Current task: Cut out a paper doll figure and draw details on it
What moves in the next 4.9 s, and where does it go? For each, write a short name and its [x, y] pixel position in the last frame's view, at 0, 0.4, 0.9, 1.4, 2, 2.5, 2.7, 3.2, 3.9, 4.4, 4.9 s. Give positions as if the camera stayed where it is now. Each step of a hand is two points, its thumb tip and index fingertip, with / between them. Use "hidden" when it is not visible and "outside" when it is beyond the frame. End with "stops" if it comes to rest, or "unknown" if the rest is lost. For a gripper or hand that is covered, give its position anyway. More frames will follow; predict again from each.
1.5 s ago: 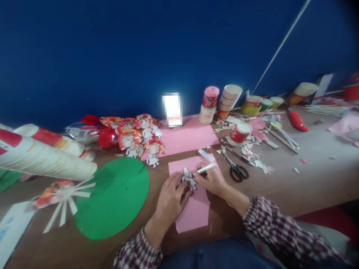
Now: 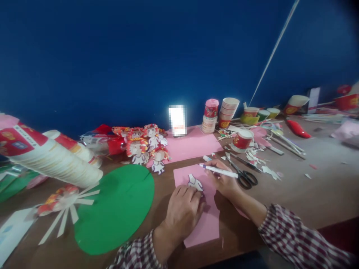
white marker pen: [219, 171] [215, 165] [215, 163] [210, 167] stops
left hand: [202, 202]/[201, 196] [206, 206]/[201, 202] stops
right hand: [207, 171]/[206, 169] [204, 172]/[205, 173] [205, 170]/[207, 173] [200, 173]/[201, 176] [200, 175]/[201, 177] stops

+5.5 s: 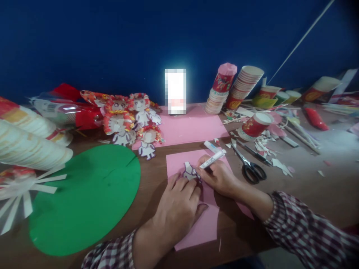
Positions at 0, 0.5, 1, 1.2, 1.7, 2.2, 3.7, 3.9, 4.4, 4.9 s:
white marker pen: [212, 159] [211, 161] [228, 167] [220, 165] [214, 165] [213, 166] [212, 166] [211, 166] stops
right hand: [197, 169]/[198, 171] [197, 169]/[198, 171] [207, 168]/[205, 166] [203, 169]/[204, 171] [197, 171]/[198, 174] [196, 172]/[197, 175] [195, 171]/[196, 173] stops

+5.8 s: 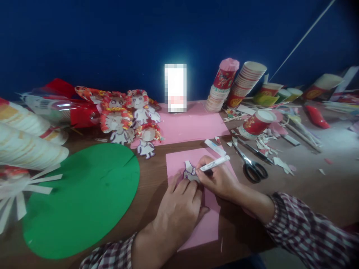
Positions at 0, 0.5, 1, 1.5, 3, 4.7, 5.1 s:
white marker pen: [214, 164] [233, 160] [243, 147] [236, 135] [227, 140] [245, 158] [245, 158]
white paper doll body with purple outline: [190, 173] [194, 177] [193, 178] [195, 181] [184, 167] [187, 174] [187, 174]
left hand: [207, 206]/[200, 193] [187, 178]/[187, 171] [184, 173]/[179, 170] [186, 178]/[184, 181] [179, 166]/[172, 160] unknown
right hand: [198, 170]/[200, 173] [212, 155]/[207, 152] [235, 138]/[223, 132] [234, 139]/[232, 133] [225, 144]/[224, 139] [248, 168]/[244, 162] [237, 168]/[232, 162]

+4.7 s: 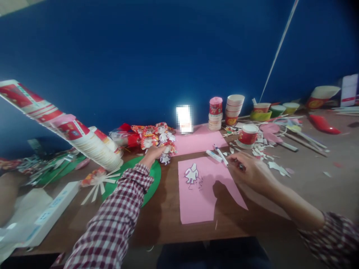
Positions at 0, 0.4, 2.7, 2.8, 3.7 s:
paper doll head with red and yellow hair: hidden hidden [188, 145] [188, 145] [213, 136]
right hand: [230, 164]/[229, 161] [219, 163]/[217, 160] [191, 144]/[193, 144] [192, 144]/[194, 145] [215, 135]/[216, 135]

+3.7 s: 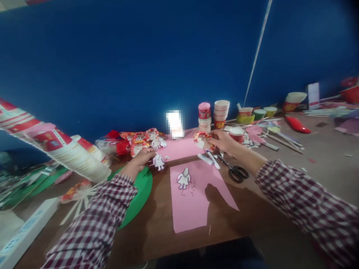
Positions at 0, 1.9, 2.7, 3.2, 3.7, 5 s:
white paper doll body with purple outline: [184, 179] [183, 181] [164, 170] [165, 170] hidden [157, 161]
paper doll head with red and yellow hair: [203, 140] [145, 158] [133, 158] [133, 159] [133, 159] [186, 172]
right hand: [205, 139]/[205, 139] [182, 175]/[178, 177] [161, 164]/[156, 170] [162, 164]/[155, 167] unknown

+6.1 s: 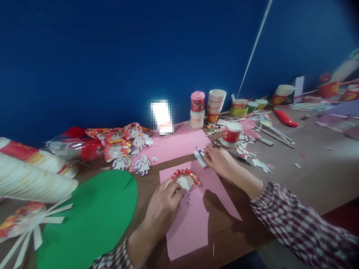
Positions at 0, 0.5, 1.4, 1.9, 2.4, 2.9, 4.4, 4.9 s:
white marker pen: [203, 154] [204, 154] [205, 162] stops
paper doll head with red and yellow hair: [186, 179] [185, 179] [174, 172] [181, 178] [171, 170] [160, 168] [181, 183] [179, 183]
left hand: [182, 195]/[188, 191] [183, 194]/[186, 189] [171, 186]/[175, 181] [178, 192]/[183, 189] [168, 184]/[171, 181] [155, 173]/[155, 170] [181, 196]/[182, 191] [180, 195]/[180, 194]
right hand: [206, 157]/[206, 156] [207, 158]/[206, 156] [206, 156]/[202, 155] [206, 157]/[202, 155] [206, 153]/[203, 150] [206, 153]/[204, 150] [258, 154]/[253, 152] [239, 157]/[239, 157]

